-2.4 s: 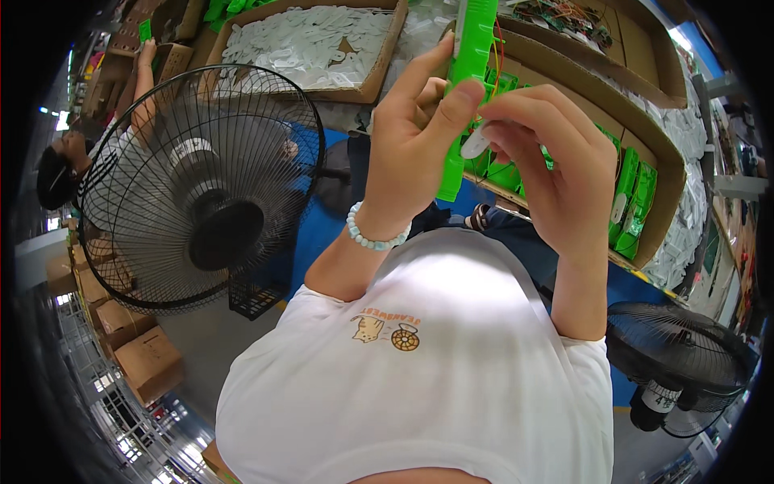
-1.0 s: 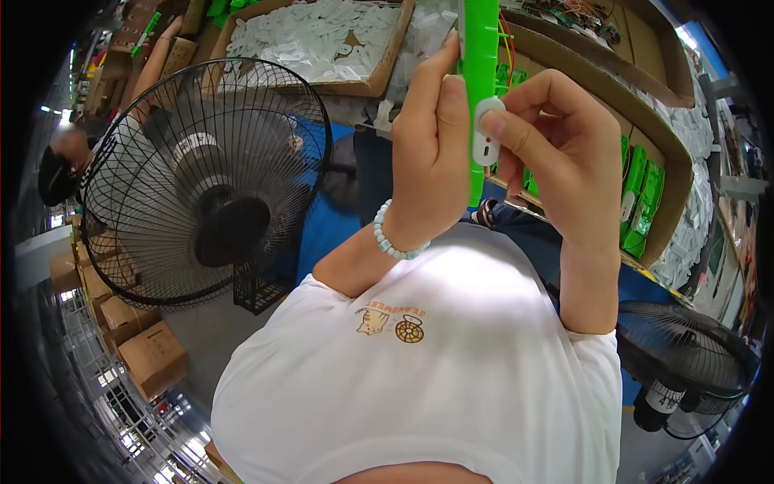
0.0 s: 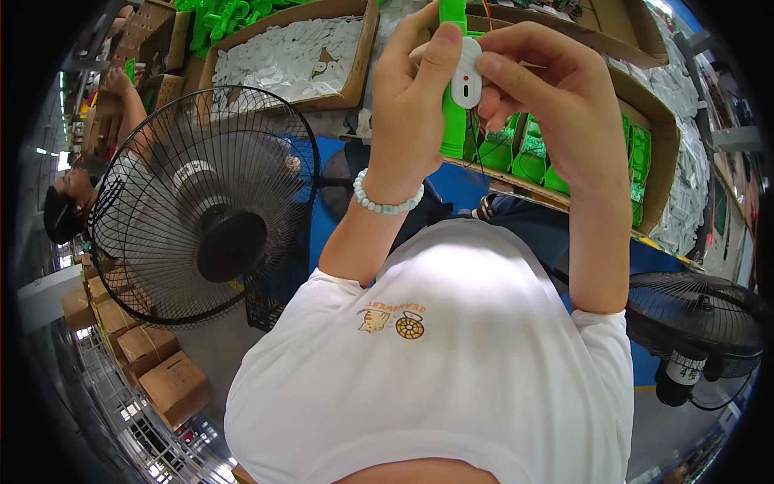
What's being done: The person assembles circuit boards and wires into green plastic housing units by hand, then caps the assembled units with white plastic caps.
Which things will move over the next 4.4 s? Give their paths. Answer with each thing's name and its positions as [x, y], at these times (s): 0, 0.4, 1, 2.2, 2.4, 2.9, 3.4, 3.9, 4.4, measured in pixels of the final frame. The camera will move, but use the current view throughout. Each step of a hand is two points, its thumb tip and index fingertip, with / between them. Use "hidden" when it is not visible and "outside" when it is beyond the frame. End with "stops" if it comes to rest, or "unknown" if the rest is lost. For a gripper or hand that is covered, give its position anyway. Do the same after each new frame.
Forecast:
green plastic housing: [453, 54] [463, 53] [465, 57] [442, 58] [448, 65] [454, 68] [462, 68] [409, 50] [435, 59]
white oval plastic cap: [467, 74] [476, 77] [479, 90] [416, 82] [421, 84] [428, 90] [437, 95] [421, 104] [444, 118]
green circuit board with wires: hidden hidden hidden [437, 95] [441, 98] [447, 104] [455, 109] [457, 100] [480, 117]
left hand: [445, 30]/[453, 14] [439, 26]/[461, 13] [436, 38]/[459, 12] [380, 46]/[438, 32] [390, 50]/[445, 42] [398, 53]/[455, 46] [407, 56]/[468, 46] [350, 68]/[405, 8] [391, 82]/[452, 26]
right hand: [478, 61]/[474, 55] [490, 108]/[487, 103] [482, 121]/[494, 130] [452, 118]/[447, 76] [448, 126]/[448, 81] [455, 132]/[459, 87] [463, 135]/[472, 94] [457, 141]/[492, 65] [472, 156]/[508, 99]

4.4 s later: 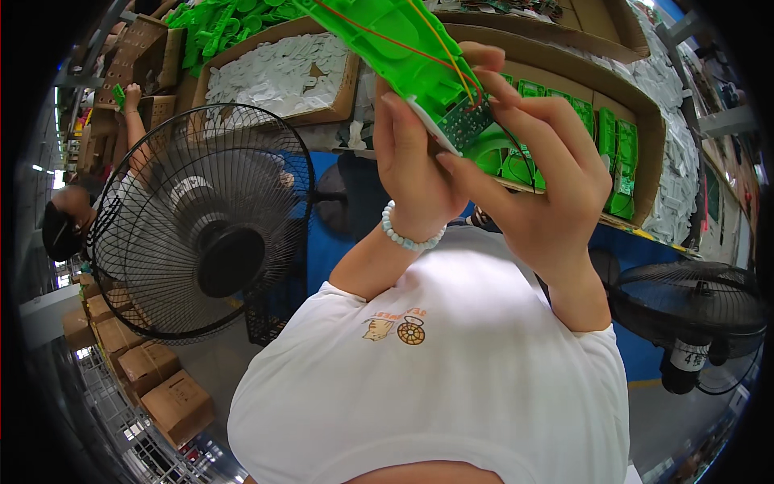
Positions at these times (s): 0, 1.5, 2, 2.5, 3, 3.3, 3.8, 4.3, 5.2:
green plastic housing: [420, 70] [476, 95] [485, 94] [462, 58] [461, 61] [470, 65] [513, 81] [432, 110] [432, 110]
white oval plastic cap: [432, 126] hidden hidden [471, 91] [486, 96] [492, 102] [528, 96] [420, 115] [420, 115]
green circuit board with wires: [466, 122] [451, 115] [457, 113] [487, 90] hidden hidden hidden [438, 119] [438, 119]
left hand: [380, 94]/[435, 37] [455, 86]/[472, 45] [461, 87]/[480, 45] [463, 71]/[421, 6] [487, 80]/[450, 22] [491, 91]/[455, 30] [376, 213]/[356, 120] [184, 447]/[141, 436] [184, 413]/[142, 380]
right hand: [461, 161]/[491, 103] [492, 140]/[495, 120] [492, 138]/[495, 117] [509, 135]/[522, 90] [508, 132]/[495, 107] [509, 136]/[502, 116] [534, 114]/[530, 111] [452, 118]/[460, 93] [472, 130]/[474, 115]

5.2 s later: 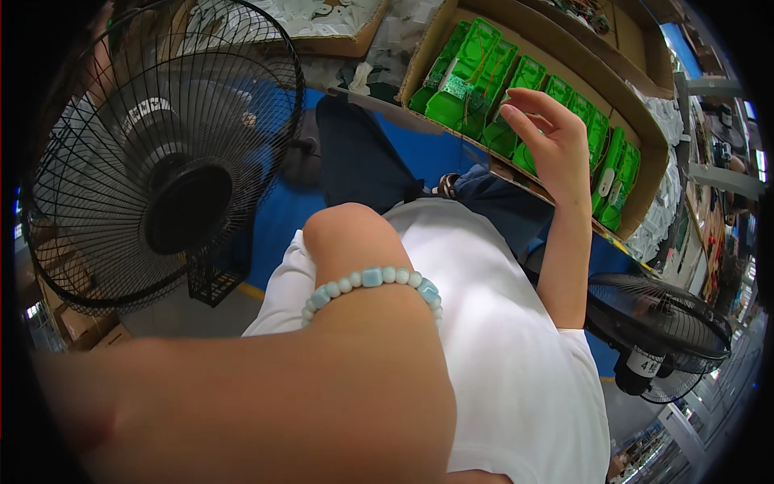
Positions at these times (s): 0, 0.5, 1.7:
right hand: [508, 108]/[510, 94] [549, 139]/[551, 117] [435, 236]/[434, 220]

